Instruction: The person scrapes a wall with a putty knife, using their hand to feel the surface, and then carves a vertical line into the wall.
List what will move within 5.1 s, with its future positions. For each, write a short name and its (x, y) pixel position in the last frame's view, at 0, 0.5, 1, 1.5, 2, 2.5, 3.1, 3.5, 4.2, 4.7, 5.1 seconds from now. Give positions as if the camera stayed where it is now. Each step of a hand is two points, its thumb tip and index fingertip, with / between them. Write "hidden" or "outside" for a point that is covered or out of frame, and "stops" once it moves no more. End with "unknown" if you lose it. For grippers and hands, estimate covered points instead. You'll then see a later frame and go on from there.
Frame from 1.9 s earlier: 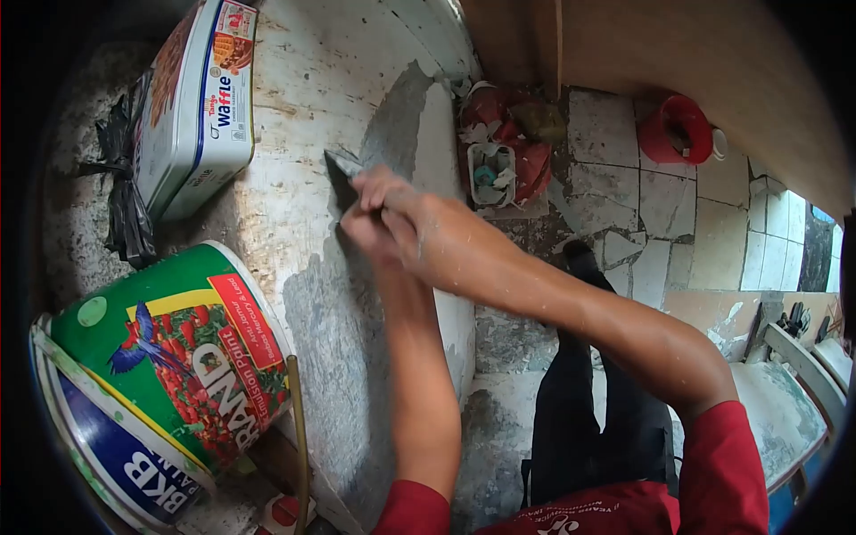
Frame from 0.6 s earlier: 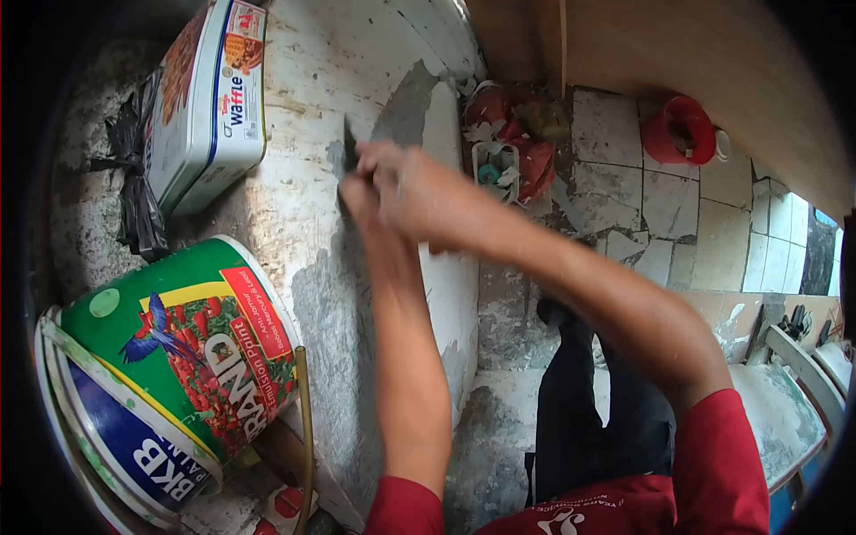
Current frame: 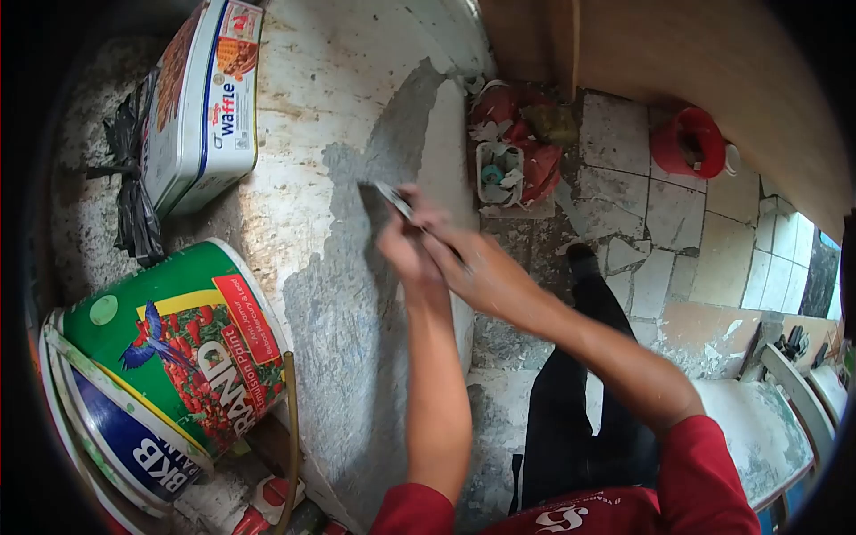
metal putty knife: (404, 209) (516, 386) (412, 366) (352, 437) (343, 412) (341, 408) (334, 345) (345, 331) (335, 313) (343, 325) (349, 319)
left hand: (387, 204)/(403, 192) (482, 360)/(499, 351) (376, 341)/(391, 305) (331, 412)/(340, 409) (329, 410)/(338, 406) (325, 396)/(332, 388) (320, 319)/(323, 323) (334, 315)/(341, 318) (322, 308)/(331, 309) (333, 332)/(339, 314) (338, 313)/(340, 295)
right hand: (431, 245)/(424, 227) (525, 404)/(532, 408) (451, 365)/(430, 384) (381, 464)/(371, 464) (351, 446)/(346, 437) (352, 443)/(350, 438) (353, 389)/(349, 373) (387, 387)/(378, 361) (380, 376)/(366, 347) (384, 374)/(370, 345) (383, 366)/(375, 338)

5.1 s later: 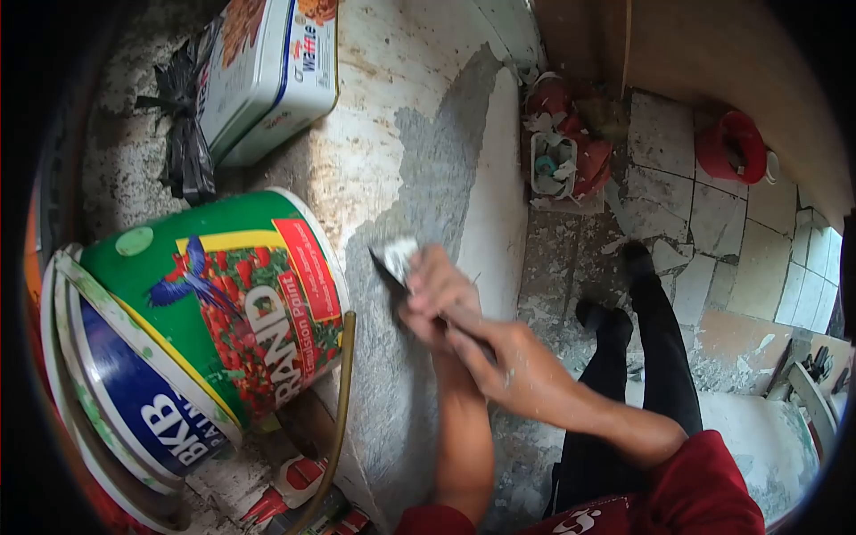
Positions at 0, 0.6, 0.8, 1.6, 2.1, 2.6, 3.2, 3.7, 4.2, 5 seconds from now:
metal putty knife: (416, 285) (427, 258) (418, 249) (425, 251) (419, 226) (424, 251) (426, 232) (411, 155) (439, 175) (446, 132)
left hand: (405, 278)/(406, 260) (418, 268)/(414, 244) (397, 260)/(402, 235) (415, 253)/(413, 238) (409, 235)/(411, 211) (410, 257)/(409, 231) (415, 230)/(412, 216) (401, 166)/(400, 151) (436, 186)/(425, 183) (449, 139)/(438, 125)
right hand: (452, 336)/(443, 308) (468, 321)/(453, 289) (450, 313)/(438, 284) (470, 308)/(457, 284) (464, 286)/(454, 267) (465, 300)/(460, 281) (470, 289)/(460, 271) (459, 220)/(449, 200) (487, 215)/(477, 208) (484, 177)/(476, 174)

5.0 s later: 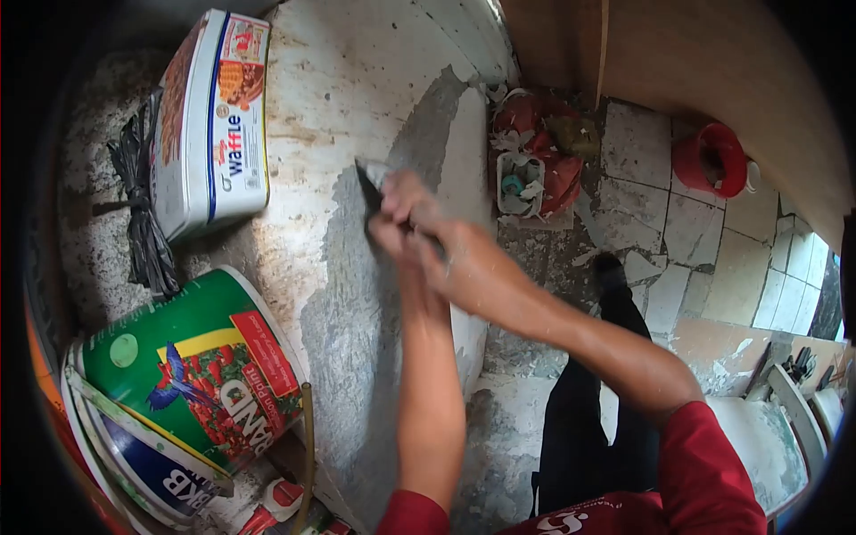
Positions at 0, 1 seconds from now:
metal putty knife: (388, 197) (419, 150)
left hand: (392, 202)/(382, 185) (419, 166)/(409, 156)
right hand: (423, 248)/(418, 238) (438, 182)/(430, 181)

